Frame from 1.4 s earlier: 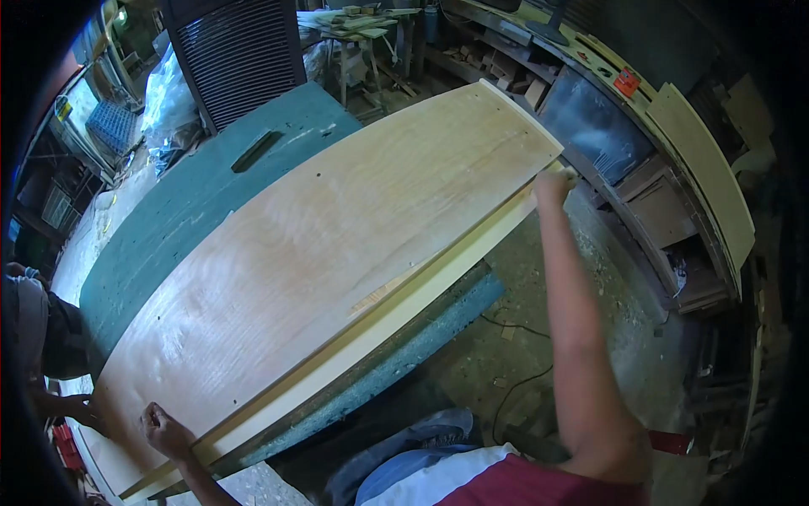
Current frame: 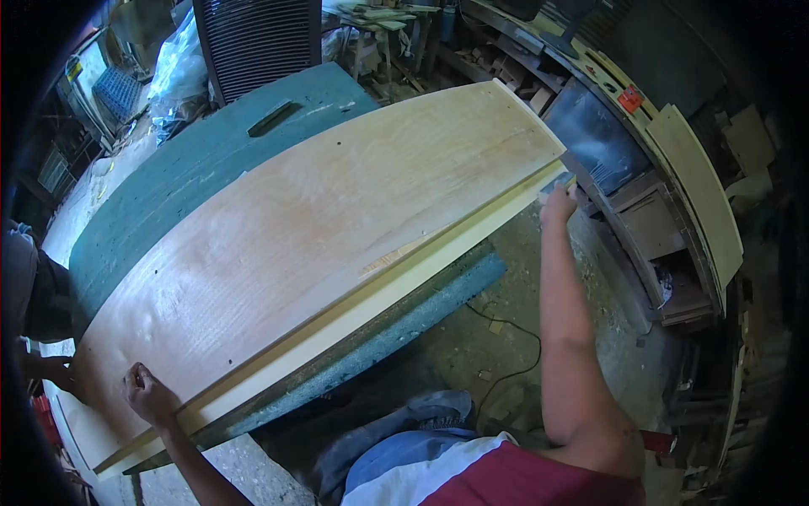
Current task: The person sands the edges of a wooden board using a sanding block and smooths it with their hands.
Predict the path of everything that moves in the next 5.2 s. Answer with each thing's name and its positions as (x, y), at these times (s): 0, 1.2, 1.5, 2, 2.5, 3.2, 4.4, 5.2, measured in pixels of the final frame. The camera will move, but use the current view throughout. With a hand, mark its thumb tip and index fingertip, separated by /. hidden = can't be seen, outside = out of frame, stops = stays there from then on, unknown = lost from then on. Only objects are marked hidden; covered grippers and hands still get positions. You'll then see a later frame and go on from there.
wooden sanding block with gray sandpaper: (560, 186) (522, 233) (503, 235) (502, 234) (408, 300) (371, 321) (219, 406) (225, 388)
left hand: (138, 367)/(138, 366) (140, 368)/(139, 365) (141, 367)/(140, 364) (140, 366)/(138, 363) (139, 367)/(139, 364) (140, 369)/(141, 365) (227, 418)/(202, 394) (236, 393)/(219, 373)
right hand: (556, 180)/(568, 177) (528, 235)/(528, 212) (522, 244)/(505, 223) (515, 240)/(499, 224) (428, 304)/(403, 291) (394, 330)/(366, 318) (240, 406)/(226, 407) (398, 208)/(403, 184)

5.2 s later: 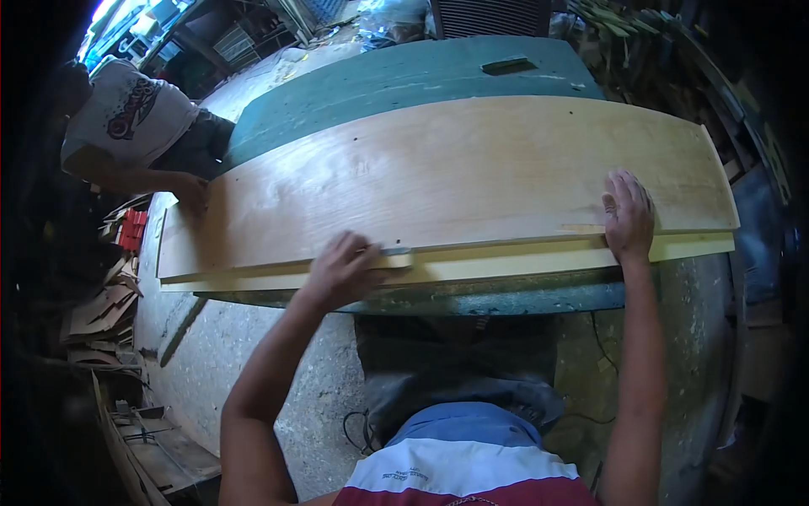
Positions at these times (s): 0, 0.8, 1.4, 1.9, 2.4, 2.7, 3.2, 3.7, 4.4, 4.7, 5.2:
wooden sanding block with gray sandpaper: (375, 262) (362, 266) (365, 265) (423, 266) (305, 281) (248, 287) (269, 275) (347, 271) (286, 272) (324, 266) (327, 270)
left hand: (382, 272)/(380, 245) (372, 274)/(370, 249) (374, 268)/(363, 256) (418, 274)/(417, 258) (292, 277)/(295, 272) (258, 285)/(254, 273) (283, 280)/(276, 264) (345, 271)/(340, 253) (295, 274)/(287, 259) (317, 269)/(316, 251) (322, 270)/(320, 257)
right hand: (606, 192)/(614, 175) (612, 193)/(616, 177) (616, 193)/(619, 178) (617, 196)/(621, 177) (623, 199)/(631, 181) (620, 226)/(643, 200) (597, 267)/(640, 241) (561, 279)/(590, 247) (457, 243)/(469, 190) stops

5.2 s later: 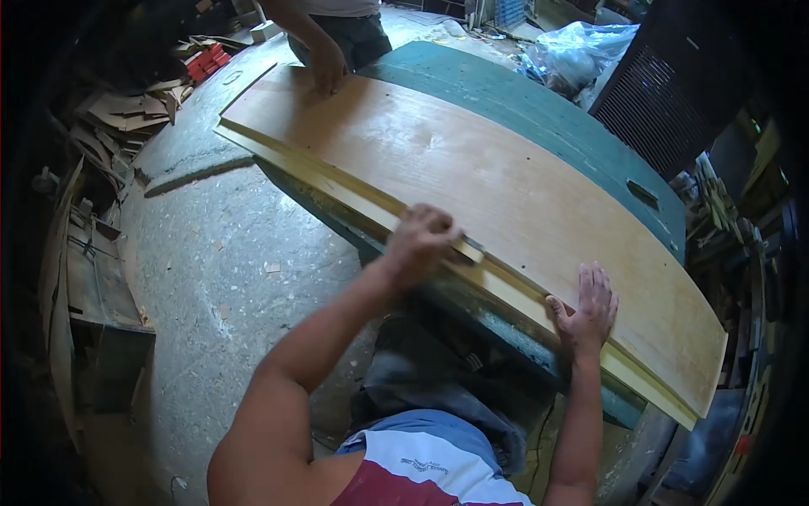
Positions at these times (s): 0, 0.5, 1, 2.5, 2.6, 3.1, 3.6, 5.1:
wooden sanding block with gray sandpaper: (450, 244) (352, 192) (387, 225) (505, 276) (511, 278) (547, 300) (557, 308) (587, 329)
left hand: (443, 240)/(454, 229) (340, 187)/(352, 180) (370, 206)/(382, 198) (497, 284)/(508, 272) (505, 288)/(518, 272) (536, 309)/(553, 289) (549, 322)/(565, 302) (574, 332)/(585, 320)

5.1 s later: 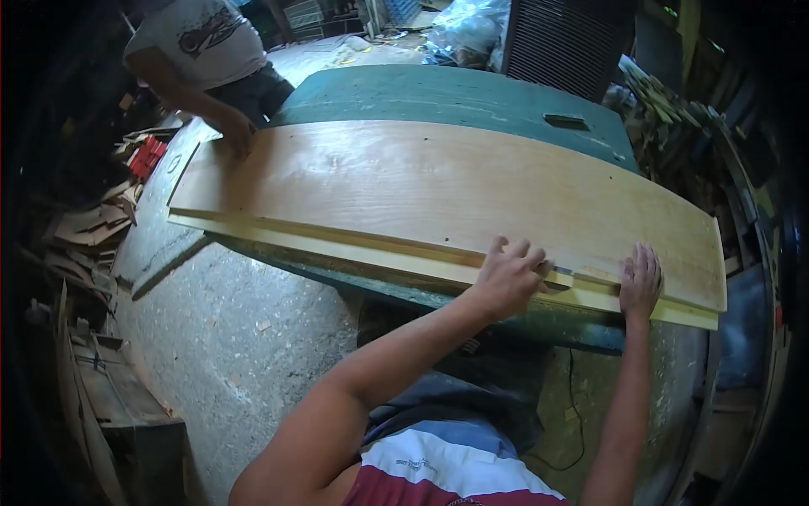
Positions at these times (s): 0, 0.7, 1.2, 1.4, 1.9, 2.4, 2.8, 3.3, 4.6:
wooden sanding block with gray sandpaper: (540, 273) (355, 227) (478, 237) (522, 251) (281, 232) (448, 261) (450, 228) (389, 198) (284, 208)
left hand: (527, 282)/(534, 266) (353, 239)/(360, 218) (470, 245)/(477, 237) (506, 255)/(512, 245) (279, 234)/(282, 220) (431, 257)/(436, 246) (446, 234)/(452, 224) (397, 208)/(398, 193) (294, 209)/(295, 196)

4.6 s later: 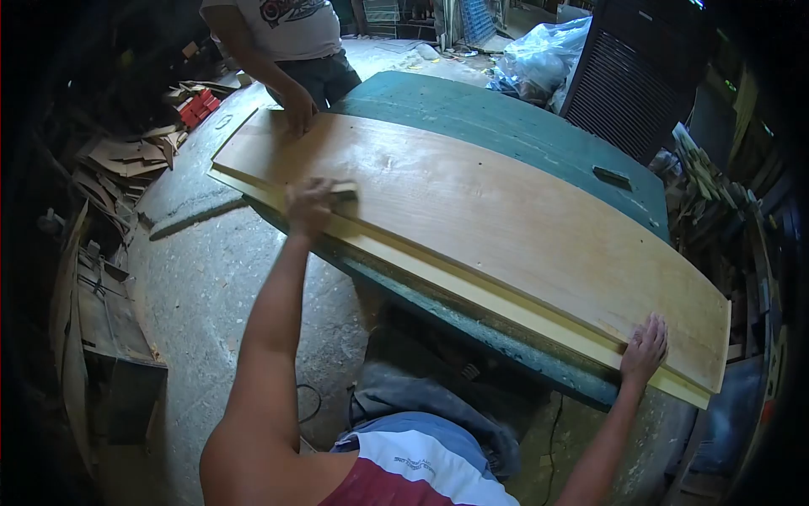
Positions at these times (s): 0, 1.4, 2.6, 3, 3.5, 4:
wooden sanding block with gray sandpaper: (331, 194) (397, 244) (519, 297) (491, 285) (503, 289) (557, 308)
left hand: (340, 197)/(344, 185) (401, 260)/(410, 238) (518, 308)/(532, 289) (494, 292)/(508, 277) (503, 293)/(516, 279) (557, 305)/(562, 297)

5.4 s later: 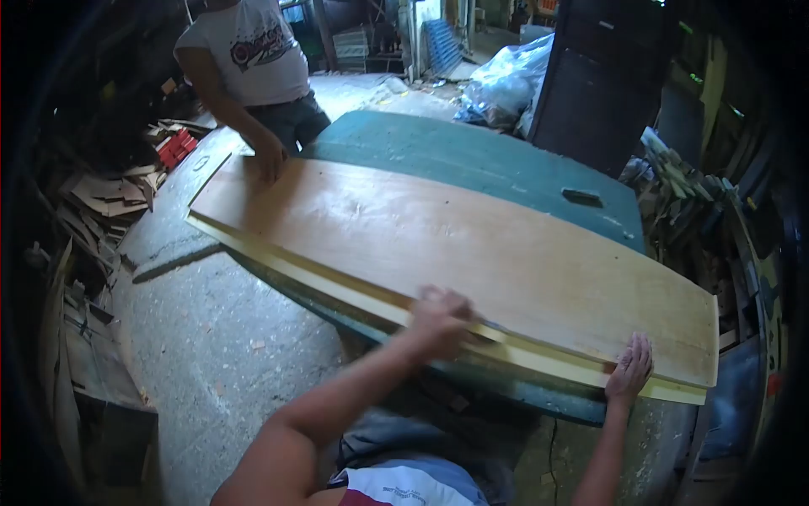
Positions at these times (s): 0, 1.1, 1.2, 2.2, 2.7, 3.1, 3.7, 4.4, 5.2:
wooden sanding block with gray sandpaper: (470, 329) (435, 316) (386, 299) (381, 305) (339, 288) (408, 309) (390, 300) (368, 291) (295, 263)
left hand: (468, 336)/(472, 324) (423, 319)/(432, 305) (383, 302)/(387, 284) (372, 302)/(379, 288) (345, 290)/(347, 273) (407, 314)/(415, 301) (384, 301)/(390, 289) (367, 297)/(372, 282) (309, 270)/(309, 260)
right hand: (628, 349)/(637, 335) (600, 316)/(617, 305) (595, 312)/(610, 298) stops

